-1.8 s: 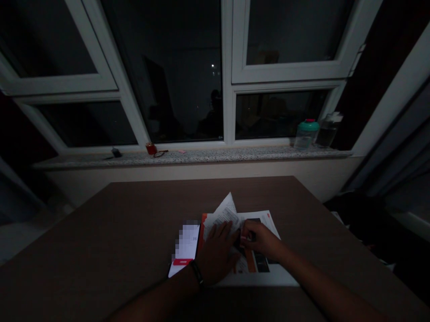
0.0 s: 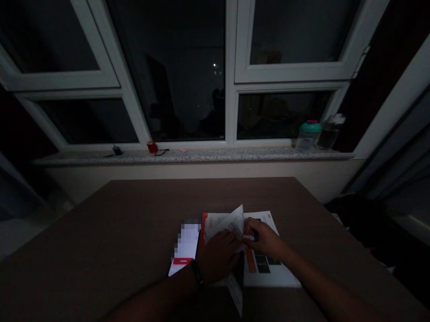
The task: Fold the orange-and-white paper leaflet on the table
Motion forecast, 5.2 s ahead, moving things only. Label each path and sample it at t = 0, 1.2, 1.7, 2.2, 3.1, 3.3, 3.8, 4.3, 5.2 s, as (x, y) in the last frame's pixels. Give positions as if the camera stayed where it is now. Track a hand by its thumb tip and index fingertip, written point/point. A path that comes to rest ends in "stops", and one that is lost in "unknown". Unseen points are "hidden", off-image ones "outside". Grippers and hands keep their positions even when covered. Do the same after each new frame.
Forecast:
orange-and-white paper leaflet: (233, 249) (234, 249) (234, 249) (234, 250) (233, 249) (231, 250) (229, 256) (228, 254) (222, 262)
small red-and-white eraser: (249, 236) (248, 228) (246, 231) (248, 225) (246, 232) (247, 231) (246, 236) (245, 224) (246, 231)
left hand: (238, 257)/(245, 247) (238, 256)/(244, 247) (236, 257)/(245, 240) (238, 255)/(244, 240) (239, 250)/(245, 236) (239, 252)/(245, 240) (242, 254)/(241, 250) (240, 254)/(240, 251) (241, 257)/(241, 256)
right hand: (247, 240)/(248, 237) (247, 228)/(250, 228) (247, 235)/(250, 234) (247, 228)/(251, 227) (246, 234)/(249, 233) (246, 233)/(249, 233) (246, 238)/(248, 237) (245, 227)/(247, 228) (247, 233)/(251, 233)

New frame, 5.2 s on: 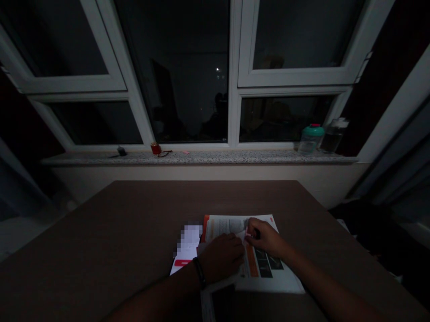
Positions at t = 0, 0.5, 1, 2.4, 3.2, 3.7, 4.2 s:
orange-and-white paper leaflet: (223, 266) (223, 265) (234, 262) (245, 237) (244, 232) stops
small red-and-white eraser: (249, 234) (253, 221) (255, 220) hidden hidden hidden hidden
left hand: (243, 261)/(243, 260) (243, 262)/(249, 255) (243, 261)/(246, 243) (240, 256)/(239, 233) (231, 251)/(234, 245) (232, 252)/(237, 246) (233, 253)/(237, 243)
right hand: (249, 237)/(253, 237) (253, 221)/(255, 224) (257, 219)/(260, 221) (246, 260)/(237, 239) (247, 248)/(243, 246) (252, 246)/(246, 244) (254, 250)/(250, 251)

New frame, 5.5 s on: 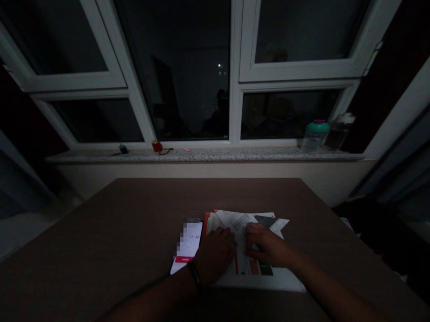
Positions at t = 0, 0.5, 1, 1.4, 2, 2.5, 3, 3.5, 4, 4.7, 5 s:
left hand: (234, 248)/(237, 238) (236, 252)/(235, 254) (233, 244)/(237, 241) (234, 245)/(236, 240) (234, 245)/(227, 232) (234, 246)/(231, 233) (236, 249)/(231, 233) (234, 248)/(224, 229) (237, 252)/(233, 229) (240, 251)/(232, 228) (249, 262)/(243, 232)
right hand: (247, 254)/(250, 253) (253, 261)/(254, 261) (250, 256)/(247, 247) stops

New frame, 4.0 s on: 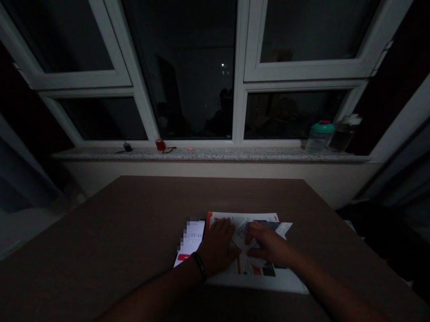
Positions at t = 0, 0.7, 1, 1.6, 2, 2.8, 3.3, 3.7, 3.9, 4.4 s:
orange-and-white paper leaflet: (244, 238) (244, 237) (245, 238) (249, 239) (248, 240) (243, 241) (238, 247) (234, 251) stops
small red-and-white eraser: hidden hidden hidden (256, 227) (257, 228) (255, 223) (255, 221) (254, 221) (253, 225) (249, 236)
left hand: (239, 252)/(235, 228) (242, 251)/(234, 228) (251, 263)/(245, 232) (250, 261)/(247, 230) (244, 245)/(245, 231) (234, 242)/(242, 231) (239, 250)/(244, 235) (238, 254)/(245, 236) stops
right hand: (251, 256)/(249, 246) (251, 255)/(249, 246) (252, 256)/(249, 245) (256, 232)/(249, 226) (256, 231)/(250, 225) (252, 224)/(251, 222) (253, 225)/(253, 218) (253, 226)/(253, 218) (252, 230)/(253, 223) (248, 244)/(249, 237)

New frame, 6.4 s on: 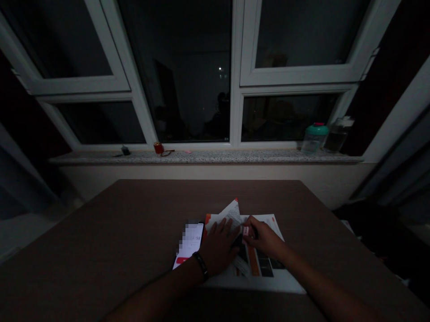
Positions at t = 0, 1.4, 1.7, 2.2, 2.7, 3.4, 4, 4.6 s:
orange-and-white paper leaflet: (232, 236) (229, 233) (229, 233) (232, 234) (240, 241) stops
small red-and-white eraser: (246, 231) (247, 256) (247, 241) (249, 233) (251, 230) (254, 228) (252, 232) (251, 241)
left hand: (239, 251)/(241, 229) (241, 250)/(239, 226) (240, 251)/(239, 227) (246, 258)/(243, 231) (243, 257)/(246, 235) (246, 262)/(246, 234) (246, 262)/(246, 234) (242, 254)/(247, 236)
right hand: (246, 238)/(244, 229) (252, 270)/(247, 256) (248, 251)/(248, 241) (249, 239)/(248, 232) (251, 237)/(249, 229) (252, 234)/(252, 228) (252, 238)/(250, 236) (251, 248)/(249, 246)

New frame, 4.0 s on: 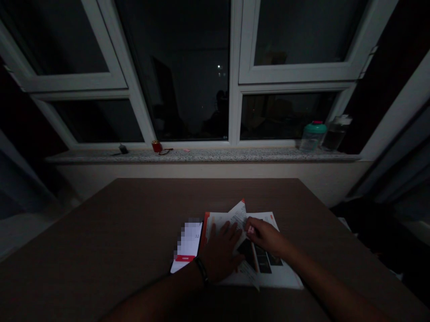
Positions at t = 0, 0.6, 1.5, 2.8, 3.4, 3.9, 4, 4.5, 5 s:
small red-and-white eraser: (251, 230) (250, 239) (251, 239) (258, 230) (268, 220) (267, 222) (266, 222) (264, 222) (258, 222)
left hand: (244, 259)/(245, 232) (241, 252)/(245, 234) (237, 243)/(234, 228) (230, 242)/(238, 216) (237, 243)/(239, 231) (237, 249)/(241, 233) (237, 250)/(241, 233) (244, 264)/(246, 237) (245, 262)/(248, 231)
right hand: (251, 236)/(248, 234) (250, 246)/(247, 244) (246, 250)/(248, 240) (249, 229)/(255, 235) (260, 217)/(264, 224) (262, 223)/(265, 228) (262, 223)/(265, 228) (255, 222)/(261, 228) (251, 221)/(250, 225)

